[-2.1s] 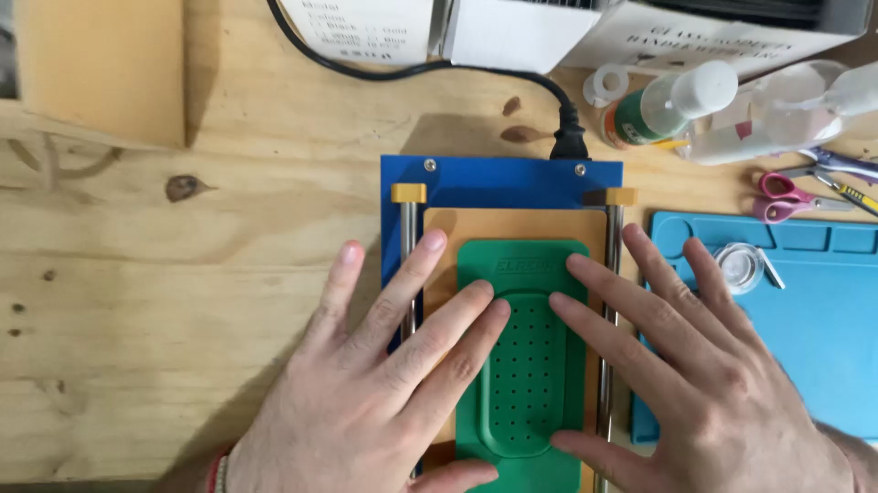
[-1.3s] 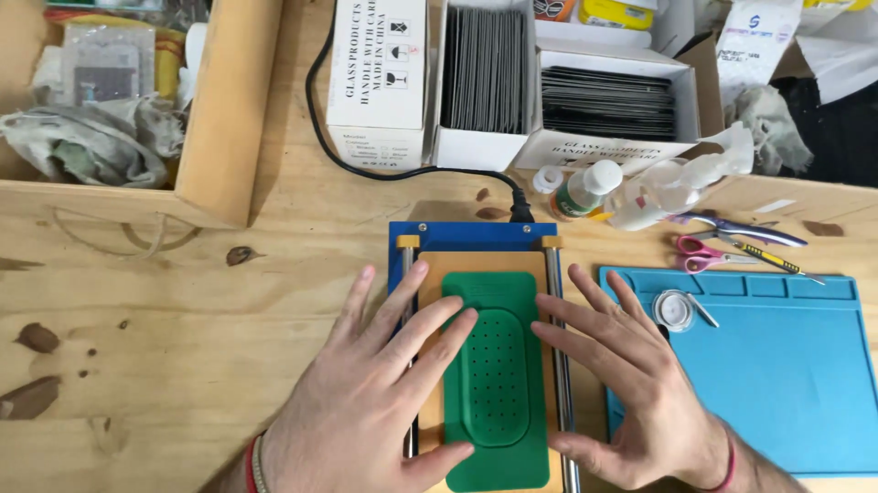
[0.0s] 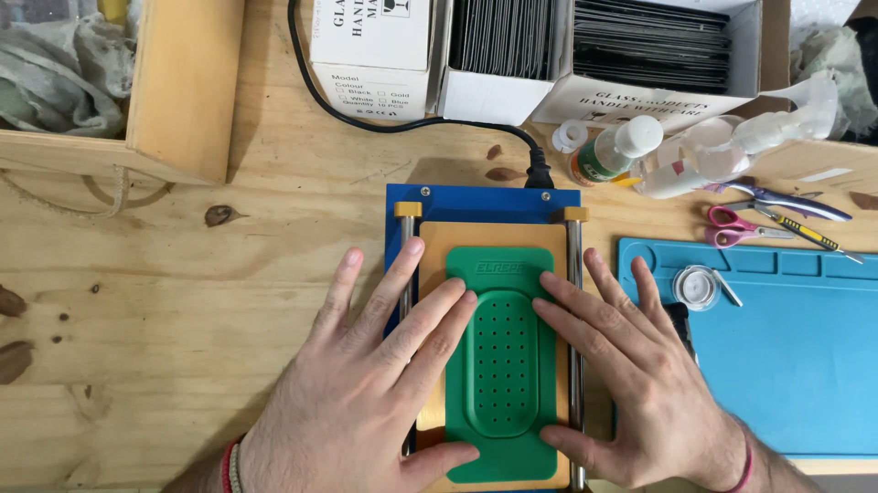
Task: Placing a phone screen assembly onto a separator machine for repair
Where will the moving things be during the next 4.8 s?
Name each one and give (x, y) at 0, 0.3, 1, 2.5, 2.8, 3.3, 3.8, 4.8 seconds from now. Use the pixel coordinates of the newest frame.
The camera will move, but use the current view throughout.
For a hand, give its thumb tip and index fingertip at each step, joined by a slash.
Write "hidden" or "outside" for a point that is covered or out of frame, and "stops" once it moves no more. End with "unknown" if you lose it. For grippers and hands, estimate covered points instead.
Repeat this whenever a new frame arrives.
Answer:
phone screen assembly with flex cable: (682, 331) (682, 331) (682, 331) outside (744, 103) (673, 23) (642, 17) outside
left hand: (483, 452)/(471, 301) (496, 471)/(479, 302) (190, 375)/(174, 453) (450, 239)/(403, 269) (637, 175)/(604, 121) (548, 113)/(520, 152) (578, 141)/outside outside
right hand: (541, 432)/(541, 305) (546, 454)/(543, 306) (841, 455)/(866, 470) outside (780, 90)/(767, 53) (641, 133)/(639, 138) (641, 95)/(659, 99) outside

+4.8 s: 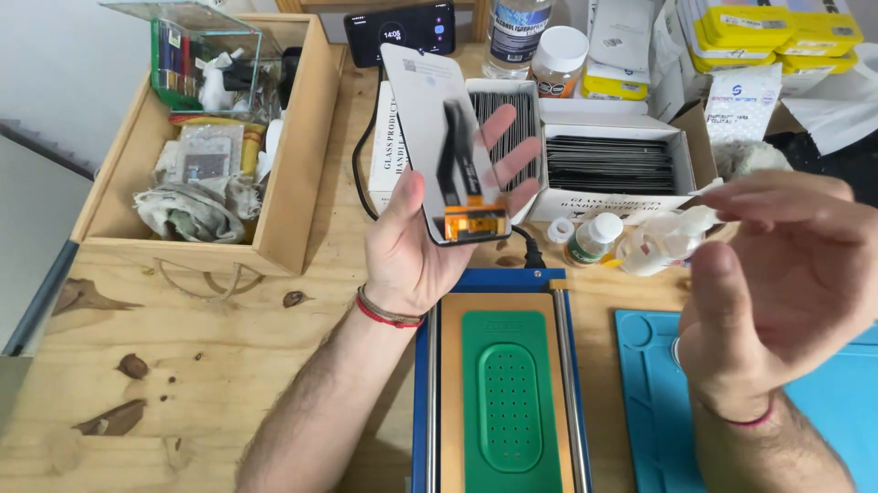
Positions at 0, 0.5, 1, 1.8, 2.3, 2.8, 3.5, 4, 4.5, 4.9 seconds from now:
phone screen assembly with flex cable: (446, 144) (566, 263) (577, 247) (572, 331) (508, 398) (510, 404) (508, 409) (505, 409) (501, 407) (496, 406)
left hand: (416, 175)/(473, 112) (493, 328)/(594, 264) (568, 294)/(562, 286) outside/(510, 324) (515, 490)/(485, 361) outside/(487, 369) outside/(485, 369) outside/(483, 367) stops
right hand: (716, 245)/(762, 214) (608, 255)/(630, 218) (617, 255)/(645, 197) (636, 265)/(636, 243) (536, 326)/(530, 313) (530, 334)/(530, 327) (527, 337)/(529, 326) (544, 319)/(532, 317) (550, 357)/(544, 343) (582, 423)/(530, 414)

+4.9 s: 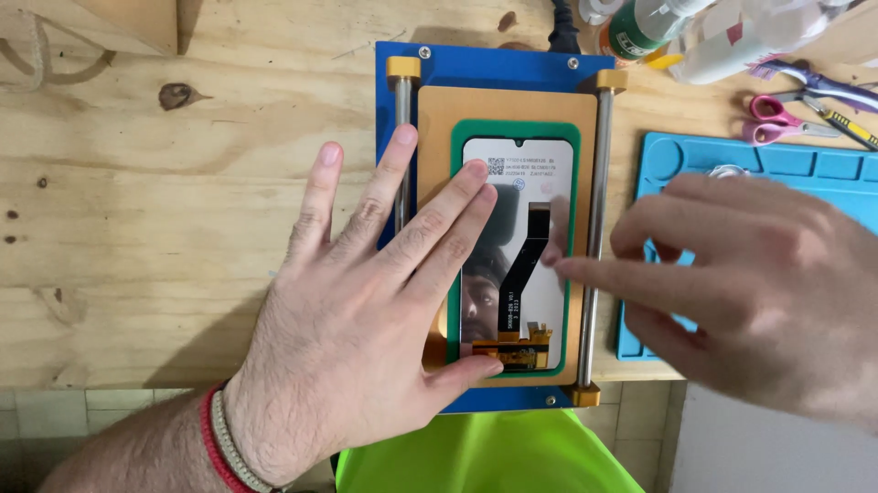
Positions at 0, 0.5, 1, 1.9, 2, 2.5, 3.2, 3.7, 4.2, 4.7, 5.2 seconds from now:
left hand: (502, 368)/(485, 187) (467, 304)/(481, 194) (450, 309)/(481, 169) (493, 252)/(494, 238) (495, 249)/(499, 250) (516, 299)/(518, 302) (514, 283)/(503, 278) (521, 298)/(513, 306) (514, 279)/(505, 312) (503, 288)/(533, 238) (500, 379)/(490, 283)
right hand: (627, 273)/(554, 261) (592, 314)/(553, 299) (546, 328)/(520, 209) (542, 320)/(524, 198) (543, 326)/(534, 189) (587, 298)/(555, 287) (659, 285)/(555, 281) (442, 421)/(456, 430) (446, 408)/(447, 407) (559, 413)/(548, 284) (569, 394)/(546, 289)

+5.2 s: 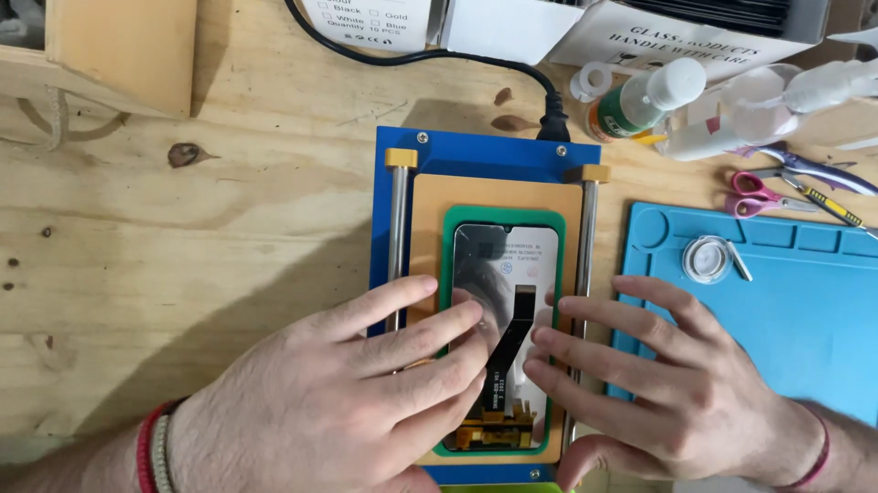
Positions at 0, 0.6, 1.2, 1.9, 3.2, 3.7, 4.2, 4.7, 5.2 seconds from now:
phone screen assembly with flex cable: (501, 336) (498, 325) (502, 336) (497, 342) (493, 349) (490, 349) (492, 352) (498, 353) (501, 354)
left hand: (478, 480)/(474, 371) (453, 382)/(447, 386) (456, 489)/(469, 377) outside/(462, 383) (461, 407)/(455, 263) (463, 408)/(456, 254) stops
right hand: (549, 478)/(530, 369) (548, 451)/(537, 365) (605, 423)/(495, 268) (633, 413)/(537, 270) outside/(456, 366) outside/(460, 315) (521, 487)/(465, 300) (575, 440)/(518, 273) outside/(539, 318)

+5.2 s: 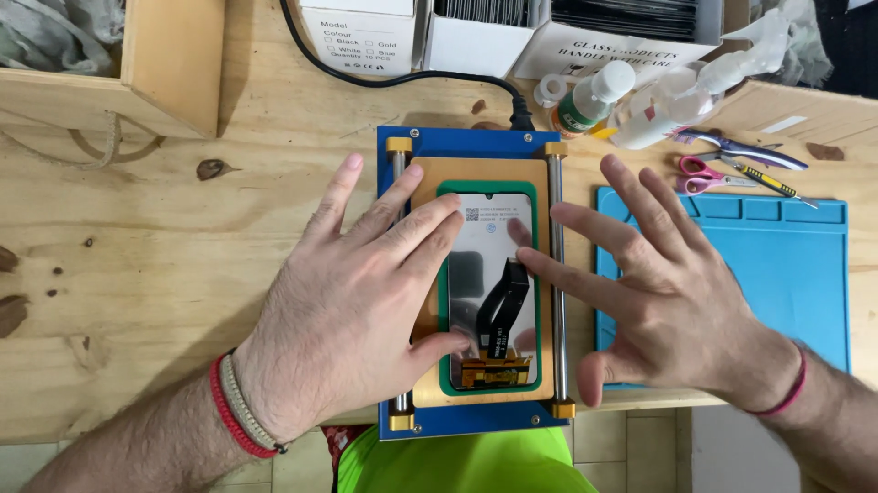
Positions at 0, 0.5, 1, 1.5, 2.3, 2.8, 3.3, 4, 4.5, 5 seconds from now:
left hand: (470, 349)/(453, 213) (477, 341)/(453, 212) (502, 340)/(459, 217) (512, 379)/(454, 225) (489, 358)/(456, 218) (488, 364)/(447, 217) (486, 353)/(447, 214) (465, 422)/(482, 285) (473, 338)/(477, 226) (640, 435)/(555, 237)
right hand: (573, 404)/(520, 258) (591, 413)/(521, 284) (624, 463)/(525, 355) (598, 452)/(507, 344) (579, 430)/(495, 297) (559, 347)/(482, 253) (562, 278)/(485, 176) (580, 374)/(520, 275) (590, 311)/(518, 211) (659, 250)/(613, 207)

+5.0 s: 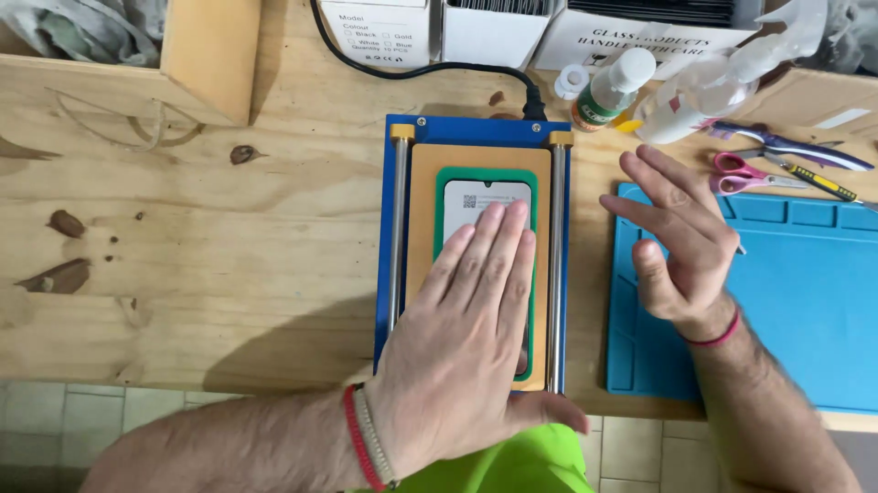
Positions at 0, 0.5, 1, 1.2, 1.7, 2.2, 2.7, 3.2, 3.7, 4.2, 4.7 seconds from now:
left hand: (598, 432)/(530, 229) (615, 381)/(544, 203) (604, 382)/(542, 199) (433, 246)/(452, 123) (372, 101)/(427, 106) (382, 105)/(420, 116) (382, 103)/(421, 111) (382, 103)/(417, 125) (383, 106)/(416, 128) (382, 109)/(415, 130) (383, 106)/(419, 112)
right hand: (644, 247)/(607, 203) (660, 248)/(620, 205) (669, 220)/(632, 198) (679, 199)/(656, 250) (560, 148)/(564, 201) (548, 157)/(556, 205) (550, 154)/(551, 201) (557, 170)/(528, 195) (555, 171)/(527, 195) (554, 172)/(528, 198) (544, 152)/(544, 201)

